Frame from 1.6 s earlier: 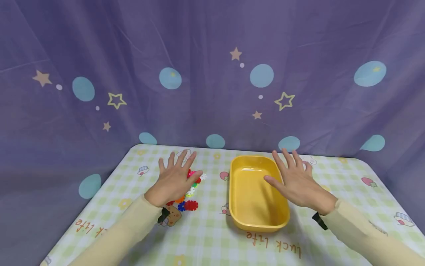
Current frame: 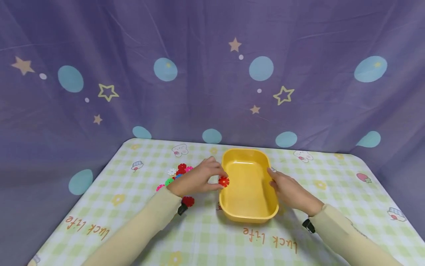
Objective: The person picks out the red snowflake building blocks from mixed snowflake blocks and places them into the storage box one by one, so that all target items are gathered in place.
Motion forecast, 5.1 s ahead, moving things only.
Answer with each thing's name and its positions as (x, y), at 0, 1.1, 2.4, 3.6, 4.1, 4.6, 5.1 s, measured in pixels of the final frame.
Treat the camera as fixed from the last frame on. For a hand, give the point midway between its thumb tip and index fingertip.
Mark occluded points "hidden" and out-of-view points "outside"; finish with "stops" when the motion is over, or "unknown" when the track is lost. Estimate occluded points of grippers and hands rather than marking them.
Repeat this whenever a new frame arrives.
red snowflake block: (224, 181) (236, 205) stops
red snowflake block: hidden (186, 177) (183, 176) (234, 184) (237, 191) stops
left hand: (221, 185) (234, 191) (181, 179) (230, 187) (232, 191) (215, 169) (174, 173)

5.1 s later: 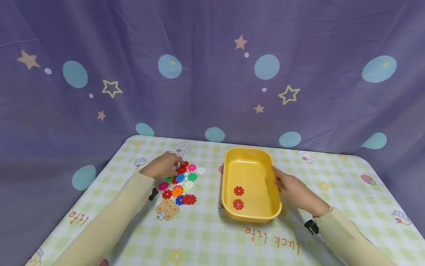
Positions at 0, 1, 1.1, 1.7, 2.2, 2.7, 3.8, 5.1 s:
red snowflake block: (185, 165) (194, 166) (201, 164) (237, 174) (238, 180) stops
red snowflake block: (181, 170) (181, 170) (181, 170) (181, 170) (181, 170) (181, 170) (185, 166) (213, 162)
left hand: (177, 170) (190, 166) (196, 164) (234, 174) (236, 179) (238, 168) (179, 169) (208, 164)

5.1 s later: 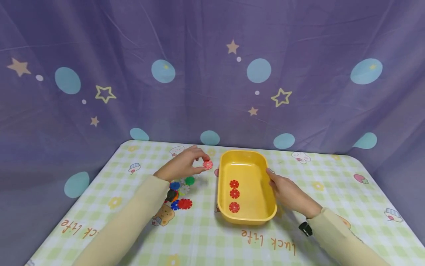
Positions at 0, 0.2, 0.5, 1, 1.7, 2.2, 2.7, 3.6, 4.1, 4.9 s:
red snowflake block: (208, 165) (220, 166) (232, 169) (234, 172) stops
red snowflake block: (179, 173) (179, 173) (179, 173) (179, 173) (179, 173) (179, 173) (179, 173) (195, 165) (224, 166) (234, 165)
left hand: (203, 167) (216, 168) (228, 171) (228, 173) (227, 160) (179, 172) (174, 175) (190, 167) (220, 168) (230, 161)

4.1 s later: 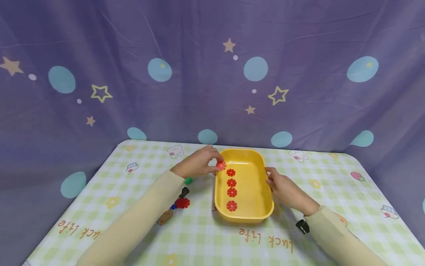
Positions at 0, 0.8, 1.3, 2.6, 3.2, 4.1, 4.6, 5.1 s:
red snowflake block: (221, 166) (231, 164) (233, 168) stops
red snowflake block: hidden hidden hidden (182, 204) (202, 195) (246, 204) stops
left hand: (217, 167) (227, 160) (230, 164) (178, 207) (200, 197) (243, 207) (245, 207) (197, 195)

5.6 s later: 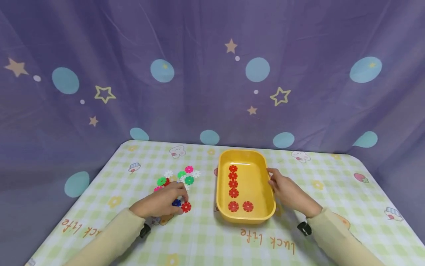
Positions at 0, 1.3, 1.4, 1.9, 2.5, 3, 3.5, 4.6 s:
red snowflake block: (186, 207) (181, 211) (181, 211) (182, 214) (223, 191) (247, 194) stops
left hand: (181, 209) (179, 214) (178, 215) (179, 218) (221, 194) (243, 197) (243, 195) (158, 200)

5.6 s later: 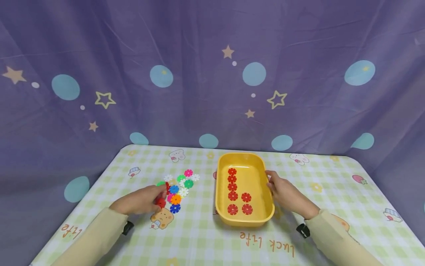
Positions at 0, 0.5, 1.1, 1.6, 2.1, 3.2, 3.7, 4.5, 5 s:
red snowflake block: (161, 202) (161, 205) (161, 207) (195, 190) (225, 186) (244, 186) stops
left hand: (157, 205) (157, 209) (158, 212) (192, 194) (223, 189) (242, 184) (192, 179) (163, 188) (159, 187)

